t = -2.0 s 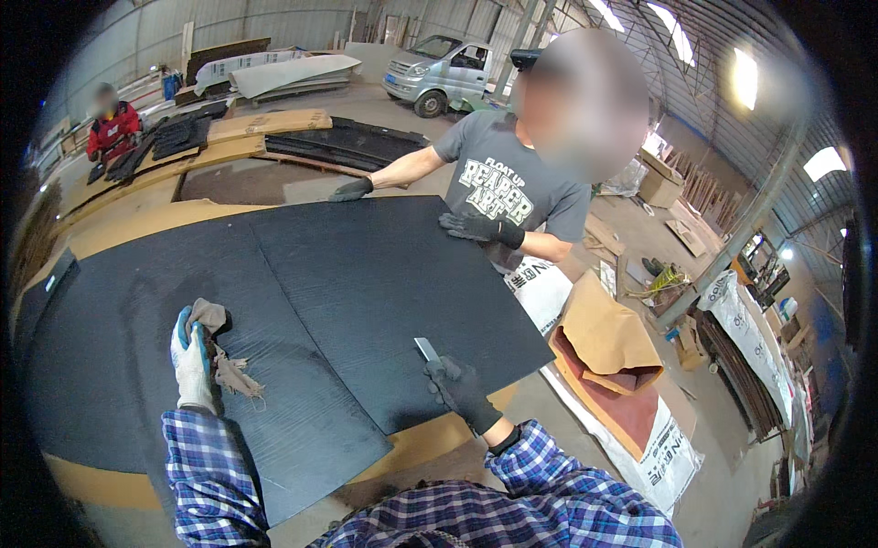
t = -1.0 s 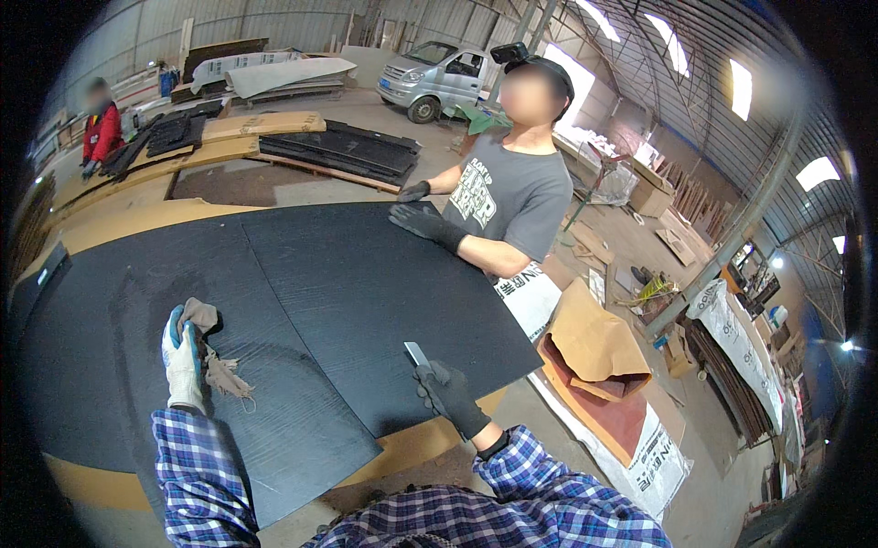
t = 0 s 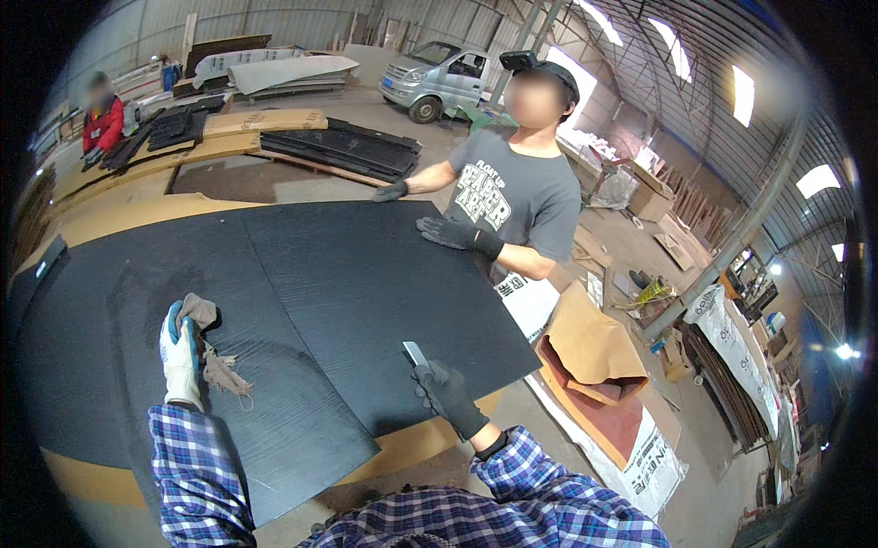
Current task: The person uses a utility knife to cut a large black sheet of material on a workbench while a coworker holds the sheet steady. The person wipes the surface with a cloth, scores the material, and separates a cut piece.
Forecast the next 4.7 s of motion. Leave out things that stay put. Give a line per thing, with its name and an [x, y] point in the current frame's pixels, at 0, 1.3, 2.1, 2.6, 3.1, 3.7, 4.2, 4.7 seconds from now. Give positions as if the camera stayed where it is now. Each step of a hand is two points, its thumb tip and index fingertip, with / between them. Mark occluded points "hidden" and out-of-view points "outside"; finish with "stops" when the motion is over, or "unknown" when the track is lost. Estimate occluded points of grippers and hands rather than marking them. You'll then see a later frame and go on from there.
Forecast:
utility knife: [418, 363] [420, 361] [426, 362] [437, 355] [437, 356] [438, 356] [436, 358] [433, 361]
right hand: [419, 368]/[414, 378] [418, 371]/[414, 376] [424, 367]/[420, 379] [439, 358]/[432, 368] [448, 355]/[439, 369] [446, 360]/[439, 368] [447, 358]/[434, 369] [435, 364]/[430, 374]

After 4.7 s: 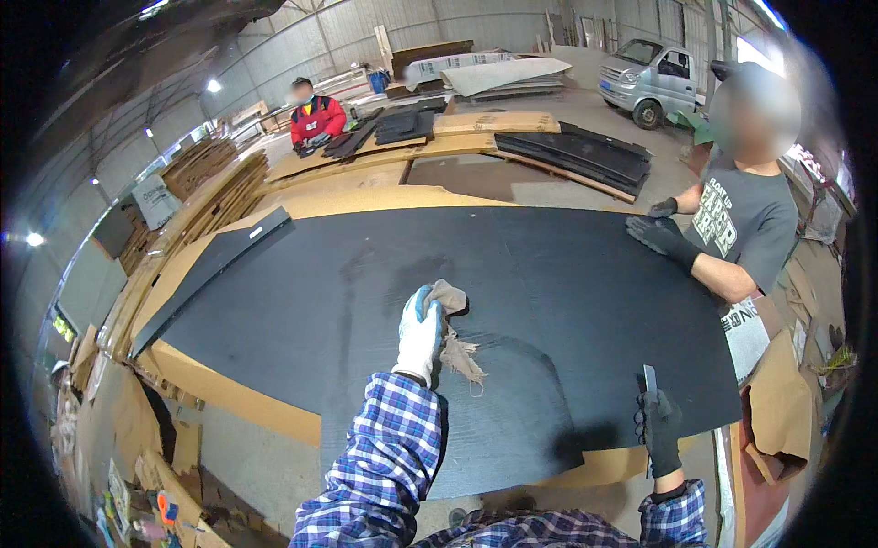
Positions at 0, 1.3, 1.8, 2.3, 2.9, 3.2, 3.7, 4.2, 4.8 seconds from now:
utility knife: [652, 388] [645, 387] [645, 387] [639, 388] [635, 386] [635, 385] [636, 384] [666, 352] [670, 355]
right hand: [653, 392]/[645, 400] [642, 394]/[637, 402] [642, 393]/[636, 401] [640, 397]/[630, 403] [633, 397]/[626, 398] [633, 395]/[625, 397] [631, 395]/[624, 392] [650, 363]/[644, 356] [666, 356]/[645, 364]

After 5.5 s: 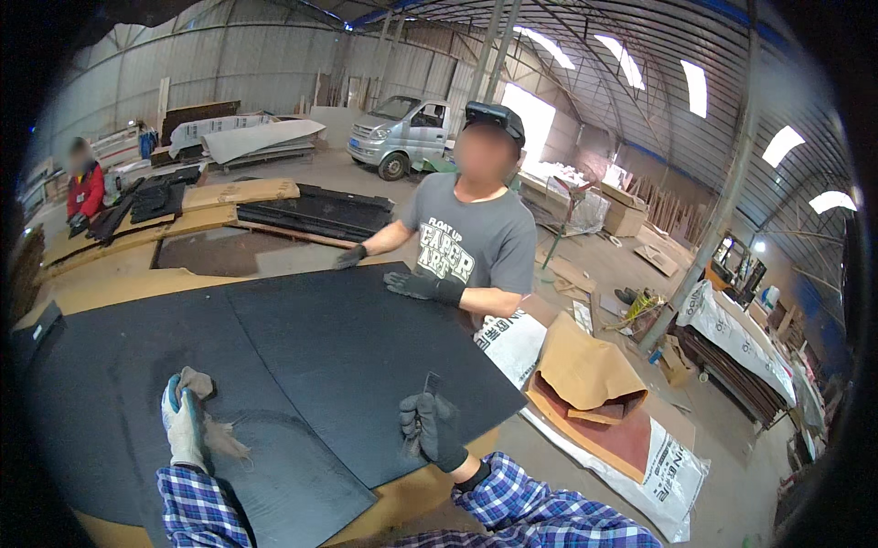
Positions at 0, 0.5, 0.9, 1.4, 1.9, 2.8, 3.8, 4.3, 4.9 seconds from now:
utility knife: [428, 397] [423, 400] [425, 400] [427, 397] [428, 395] [427, 392] [429, 404] [434, 422] [429, 419]
right hand: [421, 396]/[403, 405] [421, 401]/[396, 405] [420, 400]/[400, 404] [425, 395]/[401, 402] [423, 401]/[402, 403] [426, 396]/[403, 401] [425, 437]/[427, 421] [426, 450]/[430, 434] [428, 449]/[428, 432]

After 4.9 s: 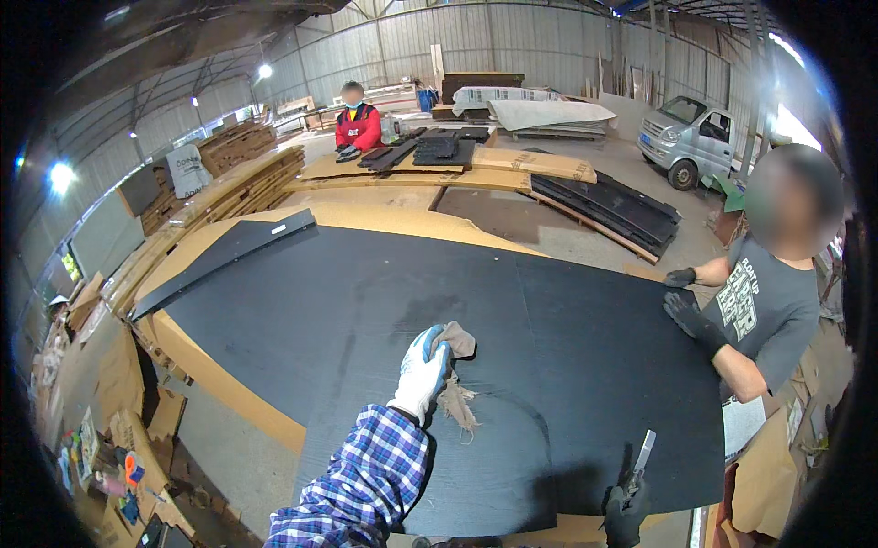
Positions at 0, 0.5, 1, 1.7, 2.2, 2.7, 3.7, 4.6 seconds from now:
utility knife: [639, 466] [640, 466] [648, 472] [631, 459] [627, 458] [621, 460] [632, 446] [705, 416]
right hand: [617, 493]/[629, 477] [613, 492]/[632, 477] [622, 495]/[636, 480] [610, 477]/[618, 471] [601, 482]/[619, 465] [599, 480]/[612, 472] [612, 469]/[627, 458] [681, 454]/[697, 428]

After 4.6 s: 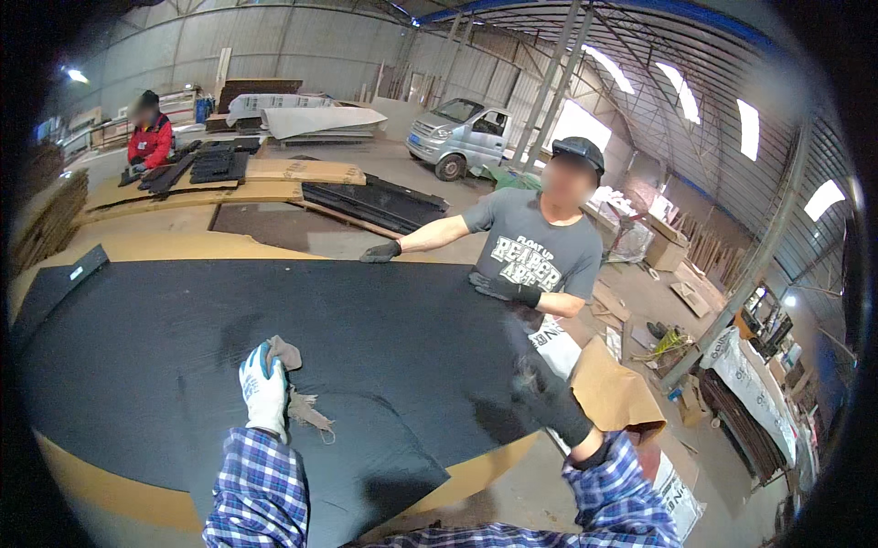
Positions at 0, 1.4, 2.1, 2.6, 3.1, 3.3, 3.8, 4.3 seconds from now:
gray-brown cloth rag: [294, 385] [297, 390] [342, 408] [325, 388] [327, 391] stops
utility knife: [521, 353] [478, 420] [475, 416] [408, 325] [353, 328] [397, 336] [364, 304] [413, 424]
left hand: [275, 365]/[263, 347] [281, 368]/[269, 349] [337, 389]/[329, 363] [314, 366]/[308, 347] [317, 368]/[308, 352] [320, 371]/[309, 354] [337, 381]/[287, 327] [327, 375]/[316, 353]
right hand: [515, 387]/[519, 364] [468, 439]/[470, 435] [464, 435]/[467, 432] [403, 350]/[405, 339] [362, 354]/[360, 330] [385, 353]/[388, 331] [350, 323]/[354, 289] [423, 440]/[405, 432]

